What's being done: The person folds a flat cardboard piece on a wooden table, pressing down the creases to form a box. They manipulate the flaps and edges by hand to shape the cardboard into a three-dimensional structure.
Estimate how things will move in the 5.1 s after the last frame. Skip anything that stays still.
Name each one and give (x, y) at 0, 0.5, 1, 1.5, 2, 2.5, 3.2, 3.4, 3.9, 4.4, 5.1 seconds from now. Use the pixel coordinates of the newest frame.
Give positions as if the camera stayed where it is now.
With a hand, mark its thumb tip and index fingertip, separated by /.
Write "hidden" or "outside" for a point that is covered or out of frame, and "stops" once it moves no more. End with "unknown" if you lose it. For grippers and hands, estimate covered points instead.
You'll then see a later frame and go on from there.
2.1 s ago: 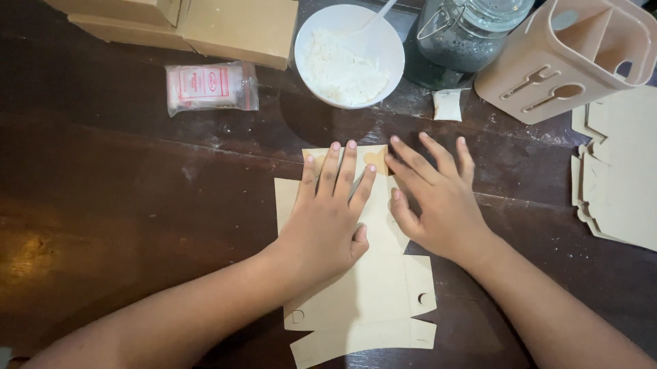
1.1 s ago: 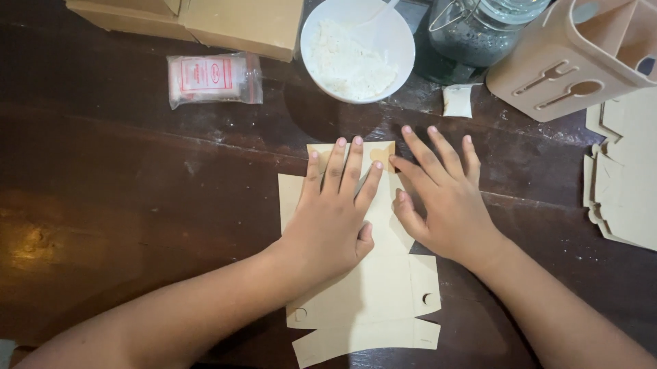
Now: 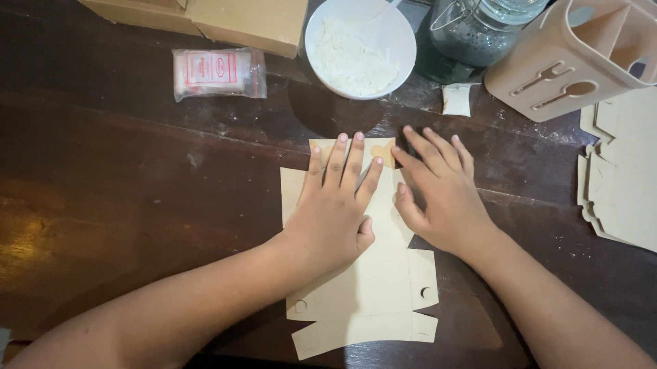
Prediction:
flat die-cut cardboard box blank: (358, 247) (358, 247) (357, 247) (357, 247) (358, 247) (359, 247) (358, 248) (358, 248) (357, 249) (351, 246) (345, 243)
left hand: (368, 219)/(381, 159) (369, 221)/(380, 159) (367, 220)/(380, 158) (370, 221)/(379, 158) (369, 221)/(380, 158) (369, 219)/(382, 159) (369, 220)/(381, 159) (369, 220)/(380, 160) (365, 221)/(379, 161) (356, 225)/(383, 160) (358, 226)/(394, 162)
right hand: (402, 188)/(393, 151) (397, 184)/(392, 141) (404, 187)/(393, 147) (407, 185)/(394, 157) (411, 184)/(394, 164) (411, 184)/(394, 163) (411, 184)/(395, 162) (409, 186)/(393, 146) (408, 185)/(392, 157) (409, 189)/(400, 175) (407, 179)/(401, 180)

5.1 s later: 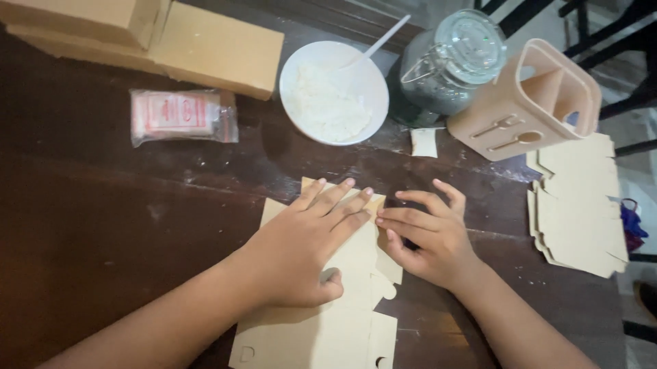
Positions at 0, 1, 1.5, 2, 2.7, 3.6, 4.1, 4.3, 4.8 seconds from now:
right hand: (385, 227)/(378, 227) (386, 226)/(380, 222) (387, 223)/(382, 220) (392, 216)/(384, 214) (389, 227)/(382, 224) (393, 214)/(384, 214) (393, 216)/(384, 215) (385, 231)/(381, 231) (391, 219)/(383, 217)

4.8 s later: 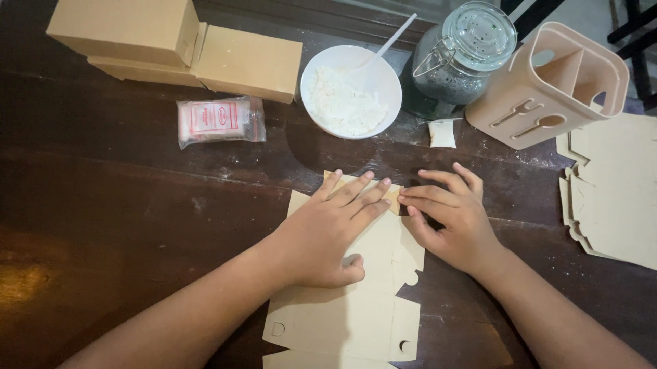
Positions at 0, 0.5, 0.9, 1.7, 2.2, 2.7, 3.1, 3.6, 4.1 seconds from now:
left hand: (360, 262)/(390, 203) (361, 262)/(389, 205) (362, 264)/(390, 203) (363, 261)/(390, 204) (341, 224)/(367, 179) (324, 187)/(322, 171) (327, 174)/(324, 171) (333, 203)/(331, 179) (329, 213)/(332, 214)
right hand: (409, 207)/(400, 205) (413, 200)/(403, 199) (410, 204)/(403, 203) (402, 221)/(398, 220) (411, 205)/(401, 202) (409, 207)/(400, 203) (398, 213)/(406, 181) (399, 218)/(411, 195) (403, 222)/(403, 217)

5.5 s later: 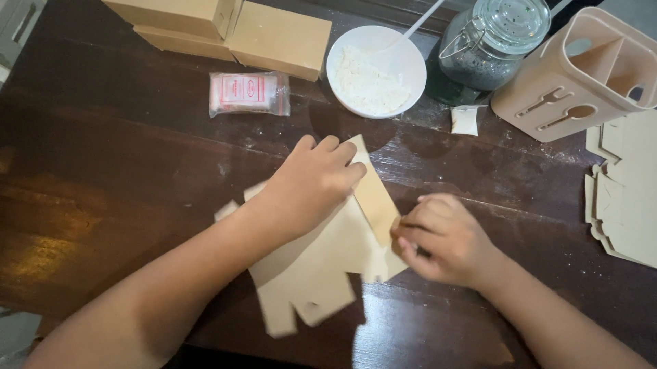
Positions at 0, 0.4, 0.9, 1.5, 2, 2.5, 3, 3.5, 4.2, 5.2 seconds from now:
flat die-cut cardboard box blank: (313, 236) (299, 200) (303, 201) (309, 201) stops
left hand: (344, 191)/(346, 181) (358, 236)/(373, 204) (362, 266)/(396, 186) (366, 268)/(403, 182) (370, 268)/(398, 177) (368, 271)/(404, 181) (370, 271)/(404, 181) (368, 269)/(404, 181) (365, 270)/(404, 181) (365, 274)/(404, 182)
right hand: (395, 241)/(396, 238) (375, 288)/(359, 267) (378, 262)/(366, 249) (391, 254)/(377, 243) (394, 232)/(385, 221) (386, 256)/(377, 246) (395, 235)/(385, 224) (384, 275)/(372, 262) (383, 275)/(373, 258) (388, 247)/(381, 234)

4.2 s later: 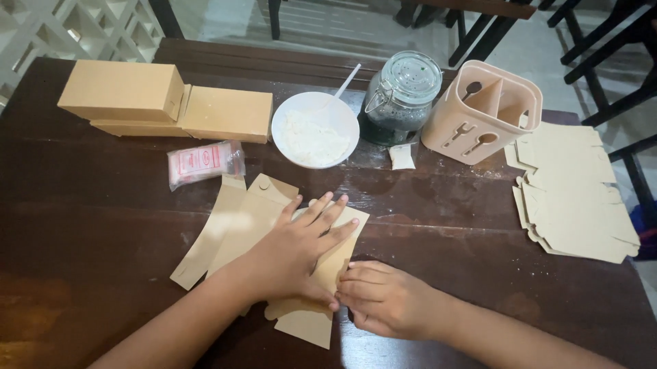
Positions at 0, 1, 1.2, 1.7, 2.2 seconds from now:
right hand: (348, 315)/(337, 300) (350, 287)/(342, 275) (349, 314)/(340, 302) (356, 273)/(347, 262) (350, 287)/(343, 276)

